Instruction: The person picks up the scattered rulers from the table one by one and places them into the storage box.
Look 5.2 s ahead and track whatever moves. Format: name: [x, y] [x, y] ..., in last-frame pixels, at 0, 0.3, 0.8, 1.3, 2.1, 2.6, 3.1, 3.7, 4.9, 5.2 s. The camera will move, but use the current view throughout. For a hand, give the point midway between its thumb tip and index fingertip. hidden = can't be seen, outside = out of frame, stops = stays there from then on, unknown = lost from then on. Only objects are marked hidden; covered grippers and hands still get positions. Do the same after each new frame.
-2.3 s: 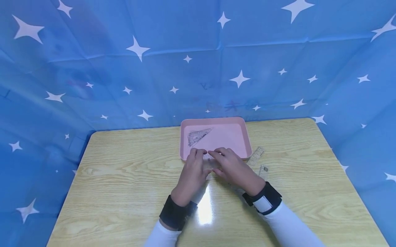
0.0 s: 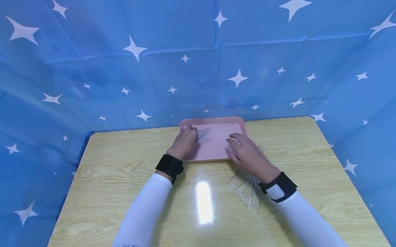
left hand: [198, 138] [197, 139] [198, 139] [197, 139] [208, 141] [219, 153] [231, 173] [236, 190] [225, 181] [222, 181]
right hand: [227, 145] [242, 142] [254, 142] [256, 145] [254, 151] [252, 152] [251, 154] [251, 155] [252, 162] [251, 164]

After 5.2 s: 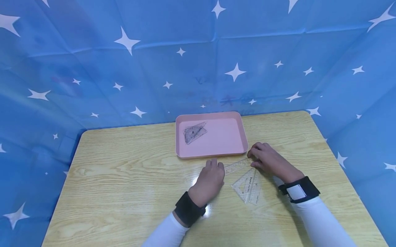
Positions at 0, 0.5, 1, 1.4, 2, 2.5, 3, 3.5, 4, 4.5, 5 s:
clear stencil ruler with shape cutouts: [237, 165] [236, 167] [236, 167] [235, 167] [235, 167] [236, 167] [236, 167] [236, 167] [235, 162] [227, 153] [218, 149]
left hand: [219, 177] [218, 176] [215, 174] [216, 175] [215, 175] [221, 174] [218, 171] [217, 173] [212, 166] [205, 158] [203, 151]
right hand: [248, 160] [247, 161] [247, 161] [247, 161] [247, 161] [247, 161] [246, 162] [248, 162] [248, 159] [240, 152] [232, 147]

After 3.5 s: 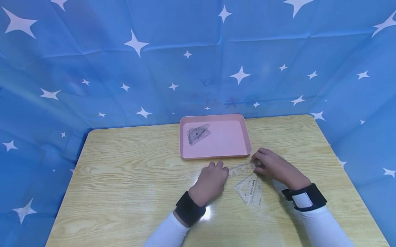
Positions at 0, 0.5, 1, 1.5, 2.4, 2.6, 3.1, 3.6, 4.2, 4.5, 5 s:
clear stencil ruler with shape cutouts: [239, 169] [238, 163] [231, 155] [222, 151] [217, 150] stops
left hand: [220, 175] [215, 167] [209, 159] [206, 151] [203, 149] [203, 149] [204, 150] [204, 150] [204, 149] [205, 147] [216, 149]
right hand: [251, 164] [251, 161] [244, 153] [236, 149] [227, 149] [227, 149] [227, 148] [226, 147] [226, 147] [230, 144] [241, 147]

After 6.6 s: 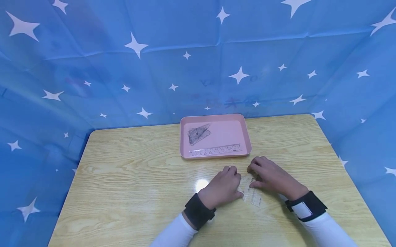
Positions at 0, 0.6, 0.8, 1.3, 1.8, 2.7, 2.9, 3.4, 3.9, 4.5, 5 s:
clear triangular set square: [246, 185] [244, 182] [243, 182] [243, 179] [240, 177] [237, 175] [237, 175] [236, 176] [236, 176] [237, 176] [234, 176]
left hand: [239, 187] [237, 183] [236, 181] [238, 183] [235, 182] [234, 178] [233, 179] [233, 178] [233, 178] [234, 175] [229, 169]
right hand: [247, 178] [245, 176] [245, 177] [245, 176] [244, 176] [239, 173] stops

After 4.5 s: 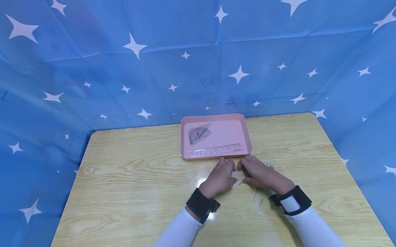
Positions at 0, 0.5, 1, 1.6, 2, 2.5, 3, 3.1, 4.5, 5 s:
clear triangular set square: [238, 176] [234, 176] [234, 175] [230, 163] [225, 152] [214, 142] [206, 137] [204, 137] [203, 132] [204, 131]
left hand: [234, 175] [230, 169] [228, 170] [228, 163] [219, 152] [209, 143] [203, 137] [202, 137] [198, 136] [202, 134]
right hand: [239, 174] [239, 174] [238, 174] [234, 161] [227, 151] [216, 141] [210, 136] [210, 136] [251, 147] [257, 150]

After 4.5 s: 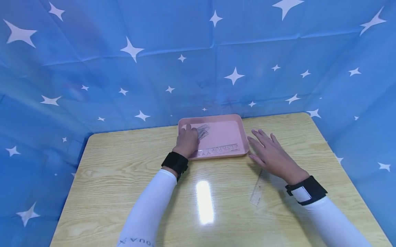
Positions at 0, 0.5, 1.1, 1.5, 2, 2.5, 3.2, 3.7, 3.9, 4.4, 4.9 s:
left hand: [196, 137] [199, 135] [234, 157] [251, 193] [259, 204] [257, 201] [255, 194] [252, 189] [250, 187] [246, 182] [247, 180]
right hand: [247, 147] [254, 149] [262, 156] [262, 159] [261, 161] [262, 163] [259, 165] [258, 166] [257, 167] [259, 171] [261, 175]

